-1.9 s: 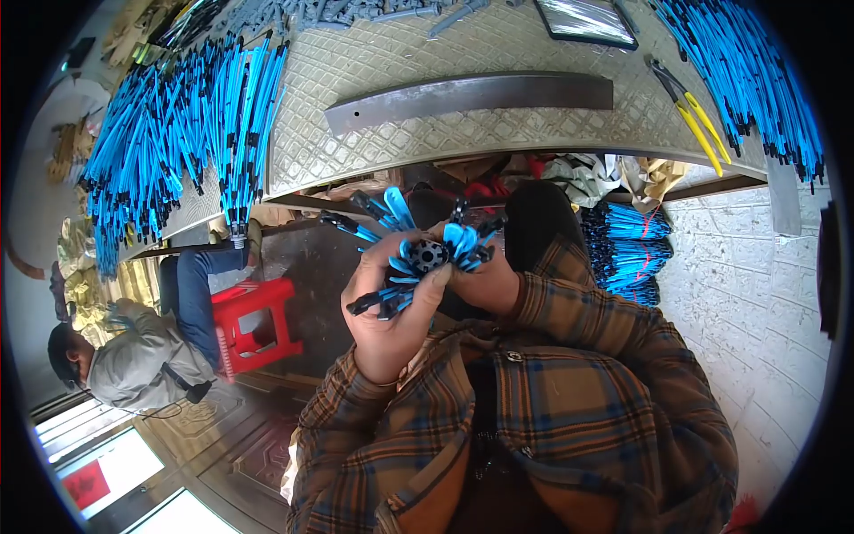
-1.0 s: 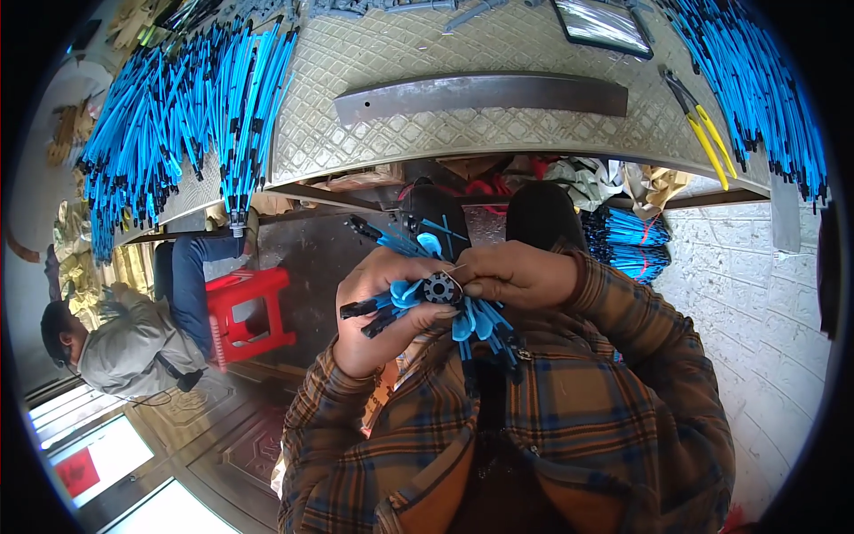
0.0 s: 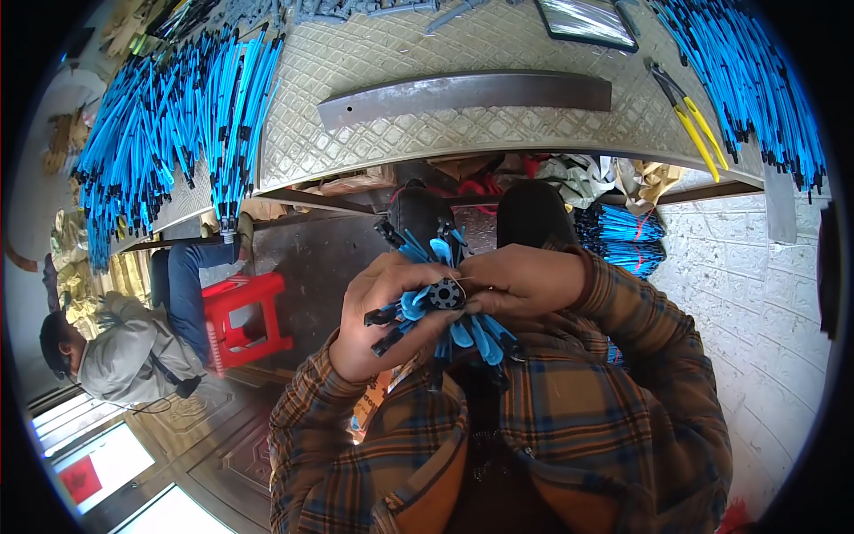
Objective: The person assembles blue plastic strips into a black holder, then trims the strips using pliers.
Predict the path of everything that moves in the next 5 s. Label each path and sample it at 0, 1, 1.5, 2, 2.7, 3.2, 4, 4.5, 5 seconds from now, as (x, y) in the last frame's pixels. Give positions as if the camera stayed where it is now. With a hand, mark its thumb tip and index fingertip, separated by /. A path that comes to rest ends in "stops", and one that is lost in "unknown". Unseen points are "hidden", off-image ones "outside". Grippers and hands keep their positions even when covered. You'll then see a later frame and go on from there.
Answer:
blue rib assembly with round hub: (446, 294) (447, 299) (437, 298) (438, 301) (454, 273) (460, 265) (440, 282) (426, 285) (431, 286)
left hand: (450, 313)/(441, 278) (458, 320)/(452, 285) (469, 306)/(449, 288) (470, 305)/(448, 269) (474, 294)/(459, 239) (478, 295)/(463, 234) (438, 326)/(428, 254) (431, 316)/(428, 267) (455, 298)/(441, 274)
right hand: (474, 308)/(461, 297) (467, 319)/(470, 305) (464, 307)/(480, 293) (470, 305)/(476, 282) (500, 287)/(470, 271) (497, 289)/(473, 275) (465, 288)/(464, 277) (456, 295)/(451, 278) (465, 290)/(465, 272)

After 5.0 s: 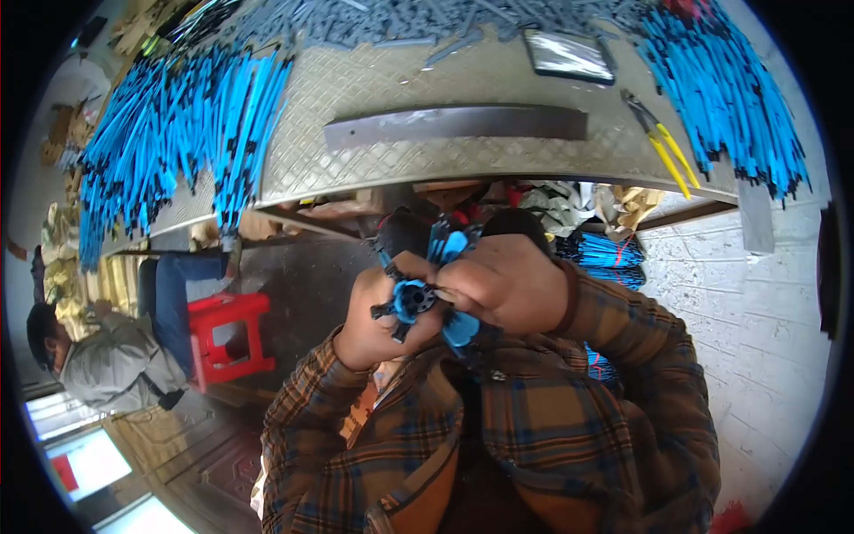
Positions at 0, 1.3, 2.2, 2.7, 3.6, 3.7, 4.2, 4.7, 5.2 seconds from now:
blue rib assembly with round hub: (419, 296) (396, 267) (393, 267) (406, 276) (402, 264) (393, 257) (393, 263) (396, 267) (407, 272)
yellow-handled pliers: (659, 136) (520, 235) (466, 221) (489, 310) (485, 297) (474, 273) (472, 265) (475, 266) (482, 289)
left hand: (441, 308)/(429, 285) (433, 291)/(429, 256) (426, 286)/(425, 251) (432, 306)/(442, 259) (432, 296)/(434, 252) (427, 287)/(424, 247) (423, 295)/(426, 255) (422, 291)/(428, 246) (431, 303)/(444, 261)
right hand: (450, 299)/(450, 283) (563, 250)/(553, 233) (526, 206)/(512, 193) (519, 315)/(491, 334) (517, 323)/(482, 319) (521, 318)/(485, 295) (504, 331)/(490, 261) (504, 310)/(483, 265) (524, 300)/(520, 323)

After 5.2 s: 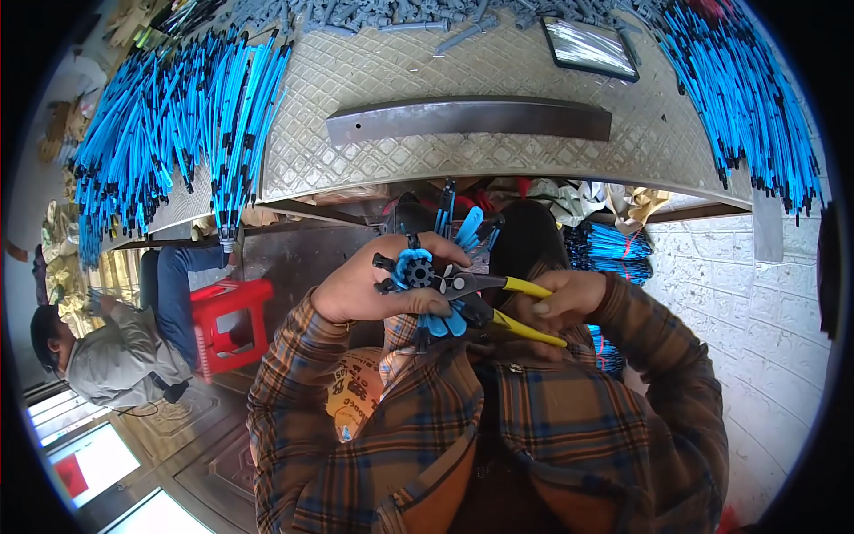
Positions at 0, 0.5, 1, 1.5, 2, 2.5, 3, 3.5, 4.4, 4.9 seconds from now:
blue rib assembly with round hub: (420, 272) (420, 278) (418, 288) (449, 239) (254, 128) (301, 92) (283, 89) (279, 109) stops
yellow-handled pliers: (502, 300) (502, 299) (500, 319) (532, 269) (688, 148) (693, 156) stops
bunch of blue ribs with black joints: hidden hidden hidden hidden hidden hidden hidden (604, 29) (608, 135) (584, 177)
left hand: (447, 312)/(462, 266) (447, 318)/(463, 274) (444, 336)/(465, 288) (455, 280)/(457, 240) (278, 44)/(257, 28) outside (283, 143)/(244, 114) (261, 134)/(214, 111) (459, 29)/(522, 95) (436, 195)/(501, 236)
right hand: (542, 307)/(535, 329) (535, 305)/(534, 319) (526, 328)/(513, 338) (556, 292)/(563, 263) (683, 185)/(698, 175) (717, 171)/(726, 158) (728, 133)/(727, 135) (688, 156)/(688, 155) (643, 273)/(636, 256) (650, 221)/(656, 159)

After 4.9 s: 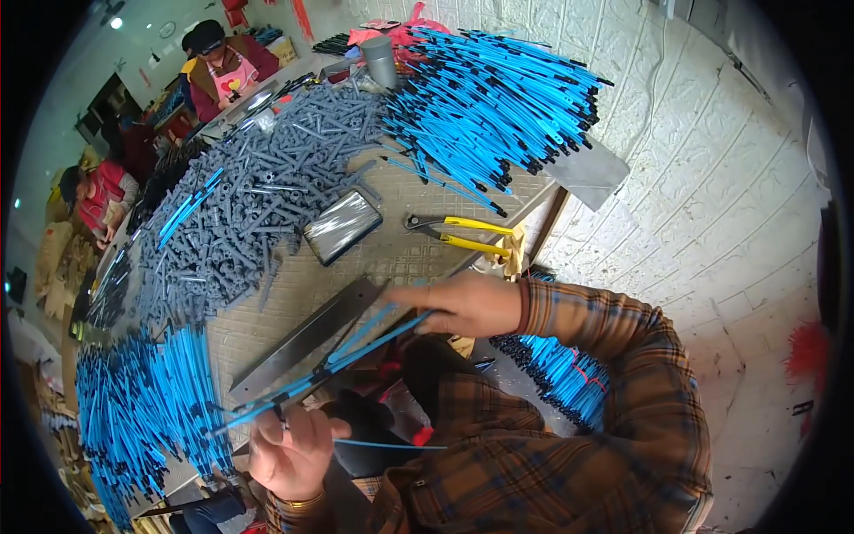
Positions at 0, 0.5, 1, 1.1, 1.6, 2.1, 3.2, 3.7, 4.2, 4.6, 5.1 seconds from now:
bunch of blue ribs with black joints: (318, 375) (282, 438) (281, 405) (280, 387) (291, 370) (295, 364) (243, 380) (288, 396) (293, 386) (309, 410) (316, 393)
left hand: (245, 437)/(279, 438) (272, 457)/(292, 440) (261, 383)/(268, 362) (259, 371)/(260, 350) (248, 350)/(250, 337) (247, 367)/(250, 376) (229, 366)/(221, 341) (236, 380)/(236, 365) (231, 400)/(242, 382) (269, 429)/(281, 418) (305, 396)/(308, 362)
right hand: (429, 328)/(388, 296) (483, 185)/(482, 179) (444, 206)/(461, 218) (426, 270)/(446, 274) (414, 368)/(418, 356) (414, 355)/(414, 339) (419, 312)/(412, 336) (400, 361)/(393, 361) (417, 357)/(394, 356) (555, 91)/(559, 86) (504, 67)/(516, 67)

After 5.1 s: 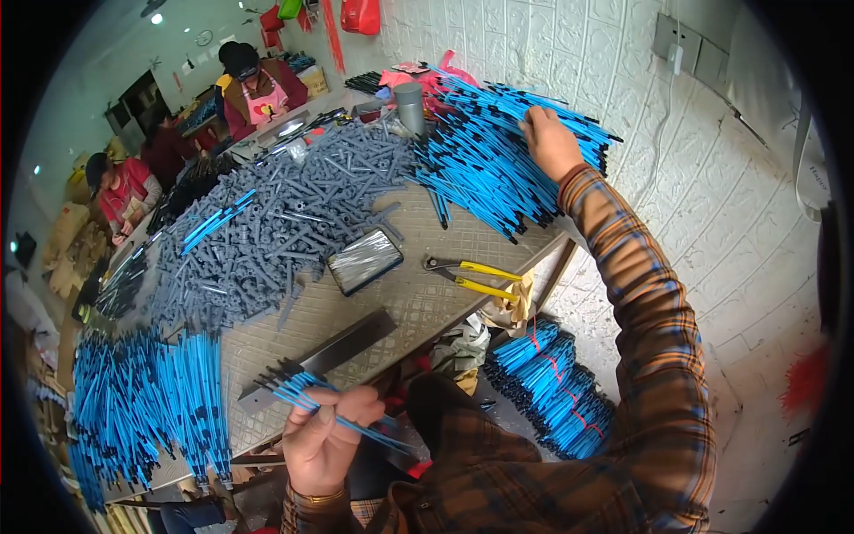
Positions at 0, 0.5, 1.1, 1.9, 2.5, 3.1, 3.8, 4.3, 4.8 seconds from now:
bunch of blue ribs with black joints: (334, 407) (285, 361) (304, 377) (314, 360) (309, 350) (305, 362) (337, 339) (347, 360) (325, 358)
left hand: (323, 409)/(329, 379) (275, 333)/(269, 318) (272, 349)/(265, 345) (284, 352)/(295, 318) (301, 316)/(295, 310) (249, 336)/(288, 303) (299, 316)/(287, 300) (305, 355)/(315, 343) (312, 356)/(317, 336)
right hand: (522, 124)/(533, 124) (444, 303)/(453, 303) (441, 356)/(429, 336) (503, 133)/(503, 131) (445, 352)/(438, 350) (446, 365)/(444, 364) (460, 368)/(431, 345) (540, 112)/(549, 115) (511, 92)/(501, 94)

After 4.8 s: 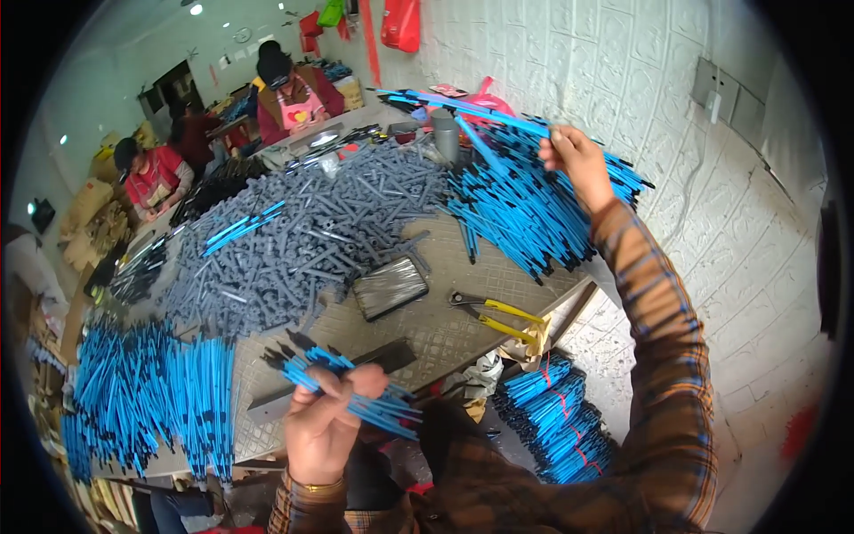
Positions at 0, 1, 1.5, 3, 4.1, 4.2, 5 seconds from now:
bunch of blue ribs with black joints: (347, 387) (298, 385) (326, 412) (315, 379) (288, 532) stops
left hand: (334, 385)/(340, 365) (266, 350)/(269, 349) (284, 422)/(281, 399) (273, 363)/(268, 349) (250, 499)/(277, 483) (249, 498)/(277, 483) (268, 491)/(305, 501)
right hand: (554, 132)/(543, 132) (485, 391)/(477, 380) (575, 165)/(577, 163) (447, 384)/(445, 373) (355, 529)/(284, 479) (352, 526)/(287, 479) (336, 477)/(297, 451)

